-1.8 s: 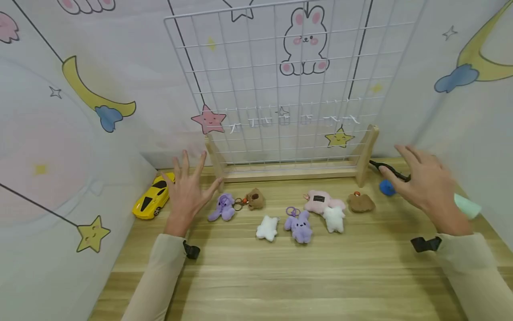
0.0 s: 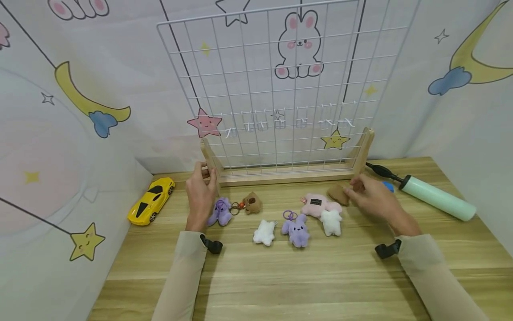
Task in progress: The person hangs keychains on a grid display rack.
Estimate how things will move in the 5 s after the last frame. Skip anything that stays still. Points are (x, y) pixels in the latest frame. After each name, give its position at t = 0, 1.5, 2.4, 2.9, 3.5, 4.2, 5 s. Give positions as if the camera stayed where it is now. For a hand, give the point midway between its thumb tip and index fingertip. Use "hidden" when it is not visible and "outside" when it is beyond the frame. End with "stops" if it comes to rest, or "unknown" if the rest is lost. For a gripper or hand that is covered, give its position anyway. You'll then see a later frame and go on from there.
brown capybara plush keychain: (339, 193) (354, 194) (356, 168) (349, 150) (339, 141) stops
right hand: (339, 186) (341, 200) (354, 148) (353, 124) (351, 128) (313, 195) (311, 201)

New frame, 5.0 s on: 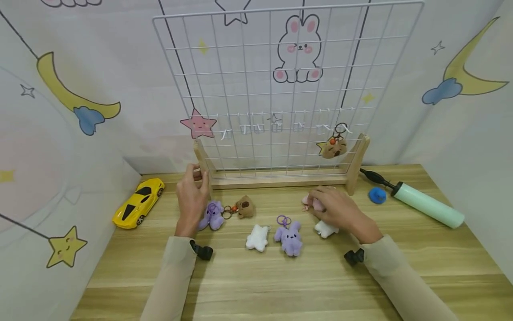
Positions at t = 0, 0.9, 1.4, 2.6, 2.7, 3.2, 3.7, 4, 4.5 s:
pink plush keychain: (315, 203) (314, 198) (309, 183) (319, 154) (318, 154) (322, 145) stops
white plush keychain: (325, 229) (325, 229) (325, 229) (325, 229) (325, 229) (325, 229) (325, 229) (328, 224) (334, 221)
right hand: (305, 206) (304, 200) (309, 176) (326, 137) (325, 138) (333, 148) (320, 196) (311, 223) (317, 223)

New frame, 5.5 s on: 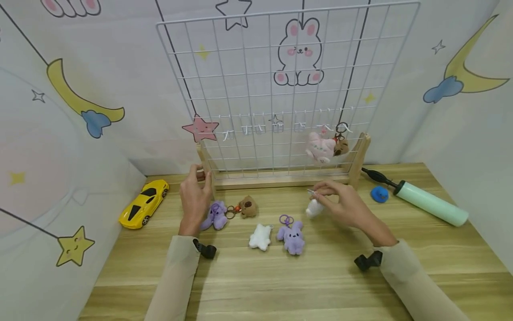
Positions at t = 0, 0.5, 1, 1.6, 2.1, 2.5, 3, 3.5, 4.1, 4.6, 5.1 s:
white plush keychain: (315, 208) (306, 180) (296, 162) (293, 154) (292, 154) (297, 149) (297, 144) stops
purple bunny plush keychain: (293, 239) (293, 239) (293, 239) (293, 239) (293, 239) (293, 239) (293, 239) (292, 240) (292, 239) (288, 220) (287, 206)
right hand: (308, 194) (306, 164) (300, 143) (295, 135) (293, 137) (293, 154) (287, 184) (283, 218) (281, 222) (285, 199) (287, 183)

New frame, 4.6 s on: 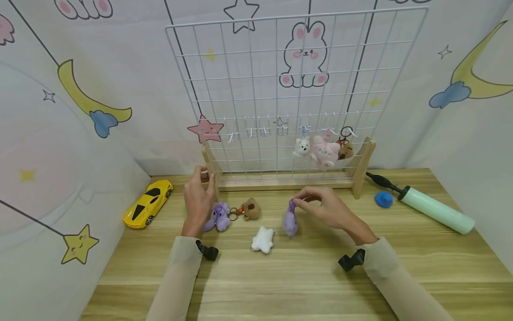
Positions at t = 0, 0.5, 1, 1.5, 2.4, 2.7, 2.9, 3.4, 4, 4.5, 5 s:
purple bunny plush keychain: (291, 223) (290, 208) (292, 198) (290, 181) (277, 157) (278, 157) (279, 155) (282, 151) stops
right hand: (288, 202) (291, 186) (293, 178) (289, 164) (284, 129) (284, 128) (283, 130) (285, 141) (300, 161) (363, 158) (358, 162)

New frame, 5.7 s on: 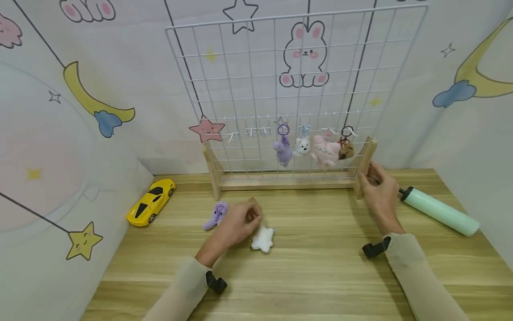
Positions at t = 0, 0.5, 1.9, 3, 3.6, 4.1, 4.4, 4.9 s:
white plush keychain: (263, 239) (267, 234) (260, 180) (268, 157) (266, 149) stops
left hand: (257, 213) (260, 233) (262, 168) (265, 141) (257, 147) (254, 179) (242, 197) (247, 210)

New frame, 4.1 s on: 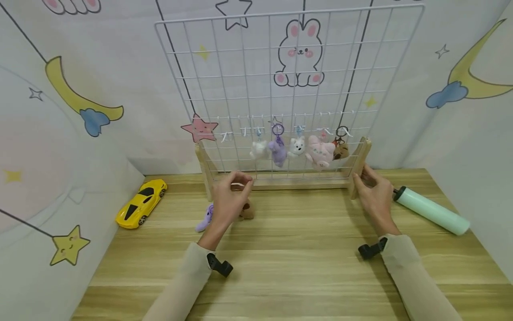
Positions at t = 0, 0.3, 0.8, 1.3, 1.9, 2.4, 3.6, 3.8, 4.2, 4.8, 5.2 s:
brown capybara plush keychain: (247, 211) (247, 211) (250, 213) (255, 211) (257, 210) (258, 211) (257, 213) (253, 205) (246, 198) (255, 176) (254, 166)
left hand: (248, 180) (235, 197) (241, 211) (246, 202) (242, 208) (246, 211) (244, 200) (245, 194) (246, 185) (246, 163) (242, 154)

